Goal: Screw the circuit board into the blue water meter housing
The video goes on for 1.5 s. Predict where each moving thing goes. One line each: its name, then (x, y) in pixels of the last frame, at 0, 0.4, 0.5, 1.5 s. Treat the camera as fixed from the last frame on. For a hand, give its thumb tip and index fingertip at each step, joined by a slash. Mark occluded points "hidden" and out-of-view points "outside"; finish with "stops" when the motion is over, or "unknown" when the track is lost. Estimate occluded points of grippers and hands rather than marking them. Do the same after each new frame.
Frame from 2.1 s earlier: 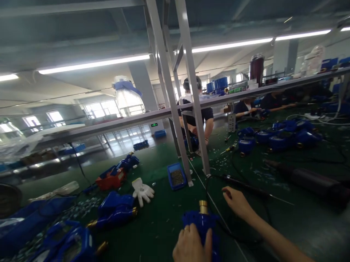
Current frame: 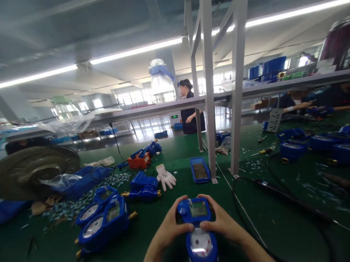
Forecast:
blue water meter housing: (199, 231) (198, 234) (199, 232) (205, 238)
blue meter cover with window: (195, 210) (194, 211) (194, 209) (202, 212)
right hand: (201, 226)/(199, 196) (200, 221)/(200, 196) (200, 221)/(202, 195) (202, 225)/(206, 201)

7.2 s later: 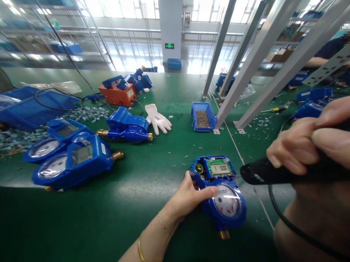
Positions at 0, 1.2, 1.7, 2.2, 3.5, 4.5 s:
blue water meter housing: (221, 192) (218, 194) (219, 195) (221, 193) (237, 194) (240, 200)
green circuit board with LCD: (219, 169) (218, 169) (218, 170) (220, 169) (230, 177) (234, 189)
black electric screwdriver: hidden hidden hidden (306, 117) (271, 166) (271, 166)
left hand: (221, 189)/(205, 171) (220, 192)/(207, 173) (221, 194)/(209, 172) (220, 192)/(199, 171) (239, 212)/(219, 167) (240, 229)/(224, 166)

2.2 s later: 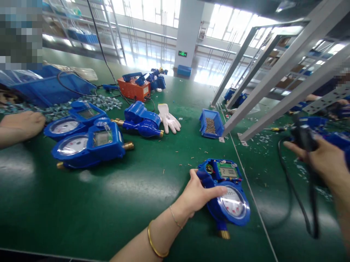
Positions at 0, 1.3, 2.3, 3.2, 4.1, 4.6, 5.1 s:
blue water meter housing: (226, 194) (243, 195) (245, 200) (246, 202) (246, 205) (247, 209) (258, 212)
green circuit board with LCD: (227, 172) (237, 180) (241, 190) (243, 189) (239, 191) (245, 194) (243, 191)
black electric screwdriver: (305, 138) (276, 173) stops
left hand: (228, 191)/(205, 172) (243, 213)/(226, 169) (242, 228)/(232, 169) (238, 228)/(233, 172) (243, 234)/(238, 176) (243, 239)/(239, 178) (237, 233)/(239, 174)
right hand: (278, 150)/(290, 151) (229, 181)/(240, 161) (229, 196)/(240, 170) (232, 197)/(234, 175) (232, 196)/(235, 183) (239, 198)/(243, 186) (250, 200)/(243, 174)

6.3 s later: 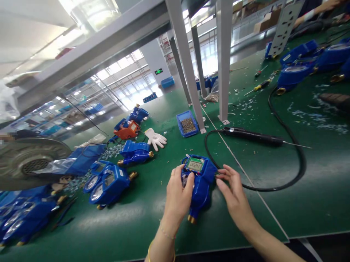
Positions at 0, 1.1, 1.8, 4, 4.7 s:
blue water meter housing: (199, 183) (210, 185) (212, 183) hidden (196, 182)
green circuit board with LCD: (195, 165) (213, 177) (214, 177) hidden (202, 168)
yellow and black screwdriver: (259, 87) (259, 87) (259, 87) (252, 86) (253, 116)
left hand: (191, 173)/(187, 166) (220, 187)/(202, 166) (222, 186)/(205, 167) unknown
right hand: (219, 177)/(222, 167) (229, 181)/(220, 169) (232, 179)/(219, 167) (250, 88)/(253, 83) unknown

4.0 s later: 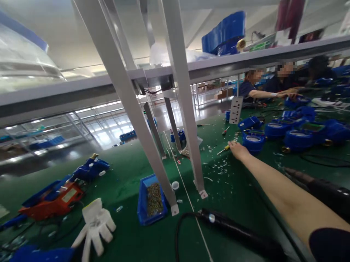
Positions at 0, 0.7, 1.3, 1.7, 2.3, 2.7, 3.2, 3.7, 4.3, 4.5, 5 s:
yellow and black screwdriver: (227, 148) (240, 207) hidden hidden hidden hidden hidden hidden hidden hidden hidden

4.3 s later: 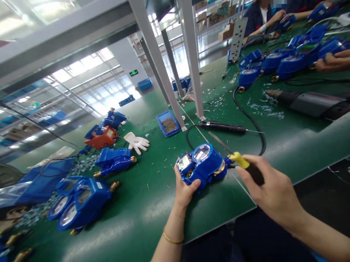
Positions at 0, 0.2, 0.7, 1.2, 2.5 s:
yellow and black screwdriver: (240, 160) (229, 153) (225, 152) (223, 153) (222, 149)
left hand: (200, 181)/(181, 159) (193, 182)/(180, 158) (194, 174)/(183, 158) (186, 166)/(182, 157) (186, 164)/(182, 156)
right hand: (236, 170)/(237, 162) (227, 159)/(228, 152) (214, 157)/(217, 152) (214, 156)/(216, 152) (218, 149)/(219, 149)

